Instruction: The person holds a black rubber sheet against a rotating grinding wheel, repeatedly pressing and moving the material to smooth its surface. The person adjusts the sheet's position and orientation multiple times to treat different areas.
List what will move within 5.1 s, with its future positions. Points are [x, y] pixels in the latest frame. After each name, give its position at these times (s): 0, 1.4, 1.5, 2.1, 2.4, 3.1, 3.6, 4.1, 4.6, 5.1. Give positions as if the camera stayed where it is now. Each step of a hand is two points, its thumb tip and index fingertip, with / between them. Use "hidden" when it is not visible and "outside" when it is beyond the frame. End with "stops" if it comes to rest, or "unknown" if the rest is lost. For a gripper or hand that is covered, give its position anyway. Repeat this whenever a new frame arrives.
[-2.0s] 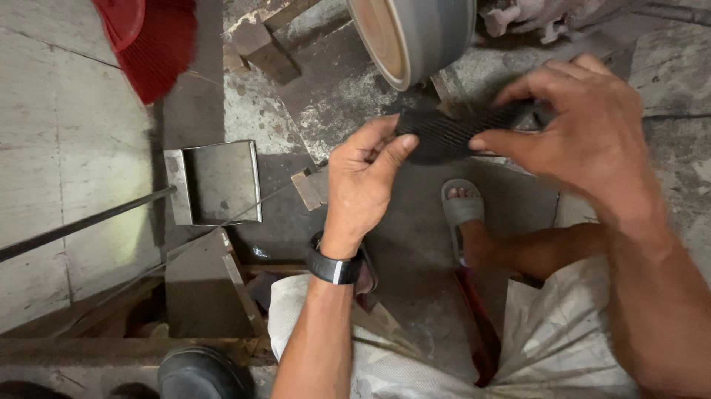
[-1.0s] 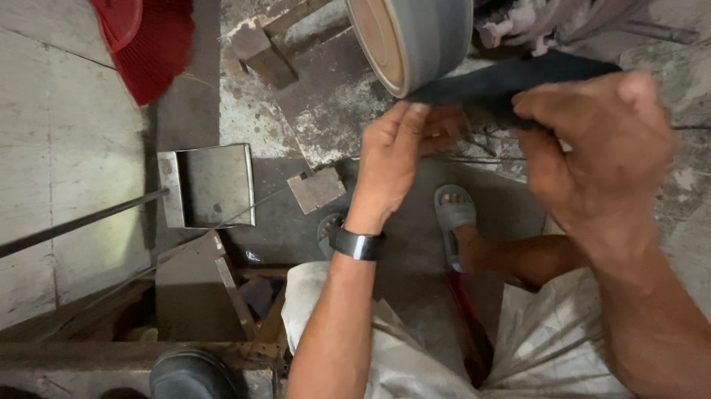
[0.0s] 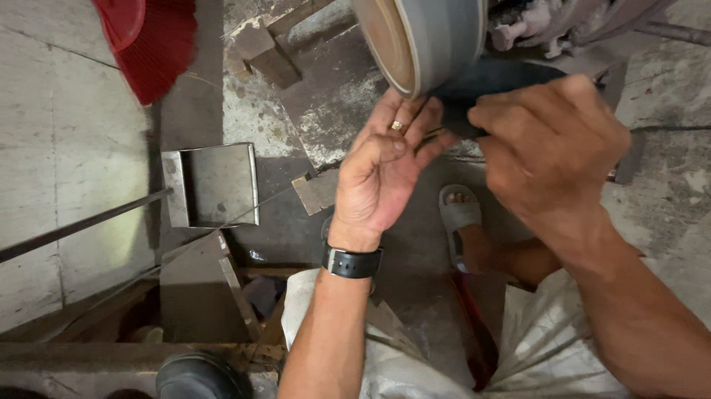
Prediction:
black rubber sheet: [489, 89] [501, 85] [494, 81] [499, 110] [495, 110] [472, 80] [506, 107] [484, 77] [474, 64] [479, 71]
left hand: [405, 151]/[413, 81] [397, 150]/[412, 101] [392, 145]/[404, 93] [410, 180]/[418, 104] [400, 156]/[408, 129] [359, 135]/[387, 85] [383, 156]/[413, 118] [373, 134]/[419, 87] [370, 128]/[402, 91] [367, 138]/[400, 99]
right hand: [502, 106]/[472, 116] [482, 116]/[470, 121] [492, 101]/[464, 118] [481, 167]/[477, 156] [492, 168]/[480, 162] [446, 103]/[429, 121] [498, 151]/[474, 168] [471, 101]/[445, 117] [452, 90]/[464, 83] [458, 100]/[463, 109]

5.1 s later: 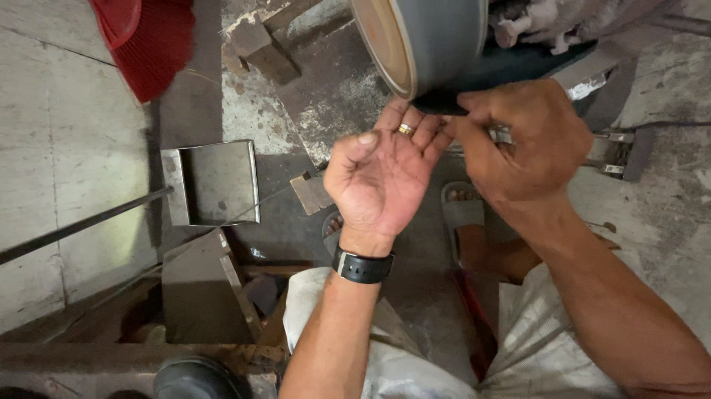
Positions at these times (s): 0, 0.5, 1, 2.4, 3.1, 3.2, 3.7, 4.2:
black rubber sheet: [489, 74] [479, 119] [438, 129] [467, 107] [488, 118] [487, 106] [474, 111] [476, 154]
left hand: [369, 144]/[404, 103] [391, 128]/[395, 124] [405, 130]/[377, 171] [356, 131]/[390, 108] [346, 120]/[410, 88] [347, 120]/[406, 95] [337, 116]/[402, 88] [343, 127]/[400, 118]
right hand: [465, 103]/[471, 114] [457, 190]/[469, 198] [498, 157]/[497, 202] [431, 138]/[424, 137] [457, 149]/[472, 199] [450, 132]/[439, 128] [436, 135]/[444, 122] [436, 186]/[427, 189]

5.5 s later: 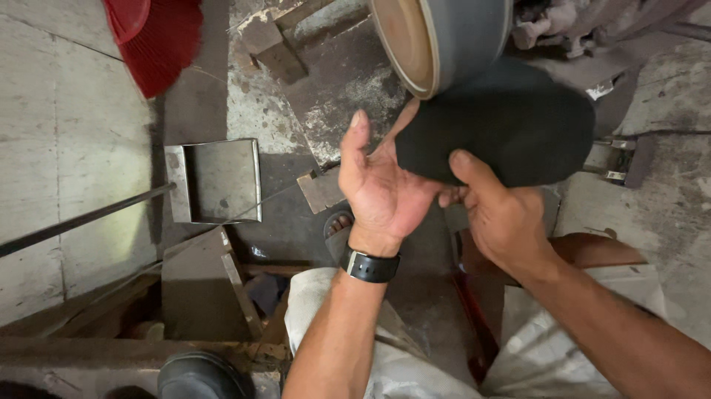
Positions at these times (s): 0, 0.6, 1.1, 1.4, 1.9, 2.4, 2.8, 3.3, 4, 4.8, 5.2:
black rubber sheet: [494, 124] [481, 121] [462, 99] [455, 116] [451, 129] [393, 104] [376, 136] [400, 127] [428, 119] [426, 161] [420, 127]
left hand: [362, 114]/[436, 99] [358, 108]/[421, 120] [343, 99]/[417, 96] [340, 117]/[411, 115] [359, 116]/[375, 123] [370, 117]/[384, 108] [372, 152]/[377, 131] [387, 127]/[390, 123] [414, 128]/[402, 97] [399, 143]/[408, 124] [395, 138]/[395, 116]
right hand: [458, 158]/[476, 199] [456, 160]/[456, 138] [438, 124]/[444, 109] [436, 153]/[438, 166] [444, 163]/[439, 179] [402, 133]/[399, 142] [391, 163]/[380, 168] [433, 150]/[427, 134] [455, 146]/[451, 114] [469, 167]/[455, 149] [466, 120]/[454, 105]

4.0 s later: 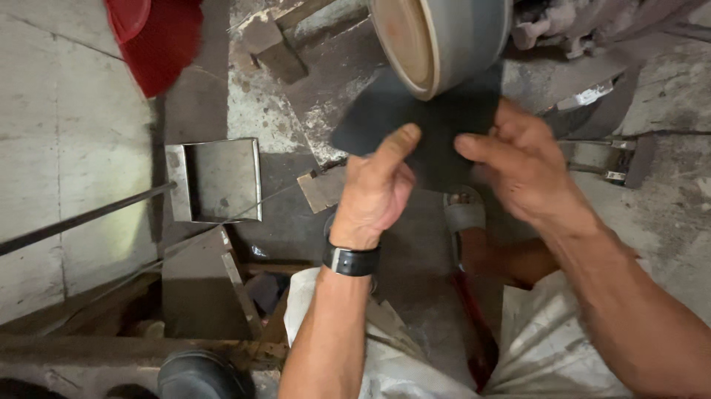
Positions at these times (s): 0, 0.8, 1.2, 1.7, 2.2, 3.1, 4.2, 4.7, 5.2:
black rubber sheet: [428, 120] [425, 161] [420, 127] [418, 124] [428, 149] [388, 119] [405, 122] [374, 119] [412, 153]
left hand: [414, 129]/[402, 98] [399, 144]/[408, 125] [395, 138]/[395, 116] [397, 156]/[392, 132] [395, 123]/[403, 116] [369, 135]/[362, 101] [362, 135]/[356, 120] [328, 144]/[326, 110] [367, 158]/[373, 146]
right hand: [454, 146]/[451, 114] [468, 168]/[454, 149] [465, 120]/[454, 106] [471, 128]/[451, 97] [469, 153]/[461, 143] [426, 126]/[431, 127] [456, 149]/[446, 105] [420, 154]/[398, 109] [472, 183]/[460, 130]

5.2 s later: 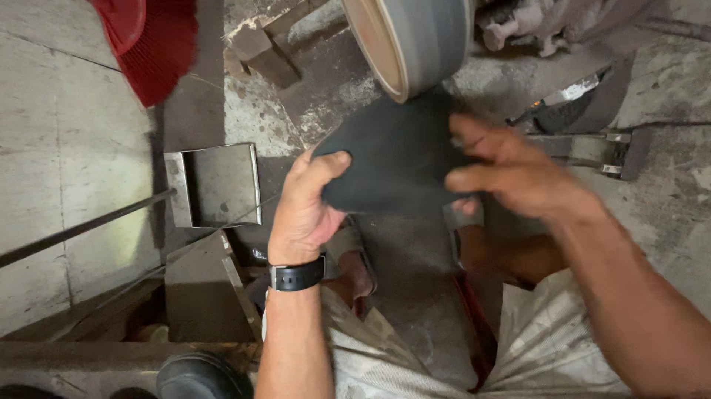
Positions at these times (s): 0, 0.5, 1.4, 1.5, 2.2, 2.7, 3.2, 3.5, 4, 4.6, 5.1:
black rubber sheet: [394, 155] [397, 132] [377, 111] [387, 117] [432, 119] [308, 97] [364, 113] [414, 126] [379, 112] [434, 119] [432, 114]
left hand: [348, 162]/[354, 149] [339, 150]/[347, 135] [330, 134]/[341, 115] [340, 133]/[352, 115] [383, 153]/[388, 126] [339, 151]/[352, 112] [408, 169]/[415, 155] [376, 145]/[369, 125] [347, 123]/[344, 115] [384, 128]/[374, 135] [323, 109]/[390, 87]
right hand: [454, 182]/[444, 130] [433, 164]/[422, 174] [391, 130]/[413, 163] [417, 139]/[416, 155] [445, 143]/[444, 145] [399, 148]/[384, 129] [419, 157]/[414, 157] [447, 163]/[443, 157] [420, 143]/[414, 137] [462, 163]/[452, 159] [453, 166]/[440, 161]

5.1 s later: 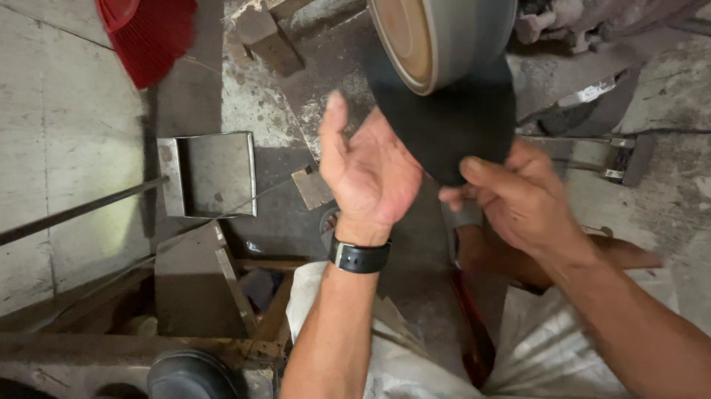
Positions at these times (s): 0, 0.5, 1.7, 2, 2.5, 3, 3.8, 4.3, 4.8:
black rubber sheet: [450, 111] [450, 101] [399, 119] [383, 123] [417, 147] [430, 155] [434, 138] [402, 143] [395, 188]
left hand: [335, 100]/[408, 79] [330, 91]/[409, 67] [301, 95]/[354, 67] [280, 96]/[351, 81] [314, 101]/[391, 92] [409, 141]/[421, 124] [386, 144]/[386, 123] [374, 126]/[386, 113] [400, 146]/[411, 119]
right hand: [466, 166]/[452, 161] [455, 144]/[443, 148] [430, 171]/[409, 184] [421, 177]/[409, 174] [449, 203]/[437, 194] [429, 206]/[432, 203] [461, 139]/[463, 121] [396, 236]/[414, 148] [410, 204]/[423, 122]

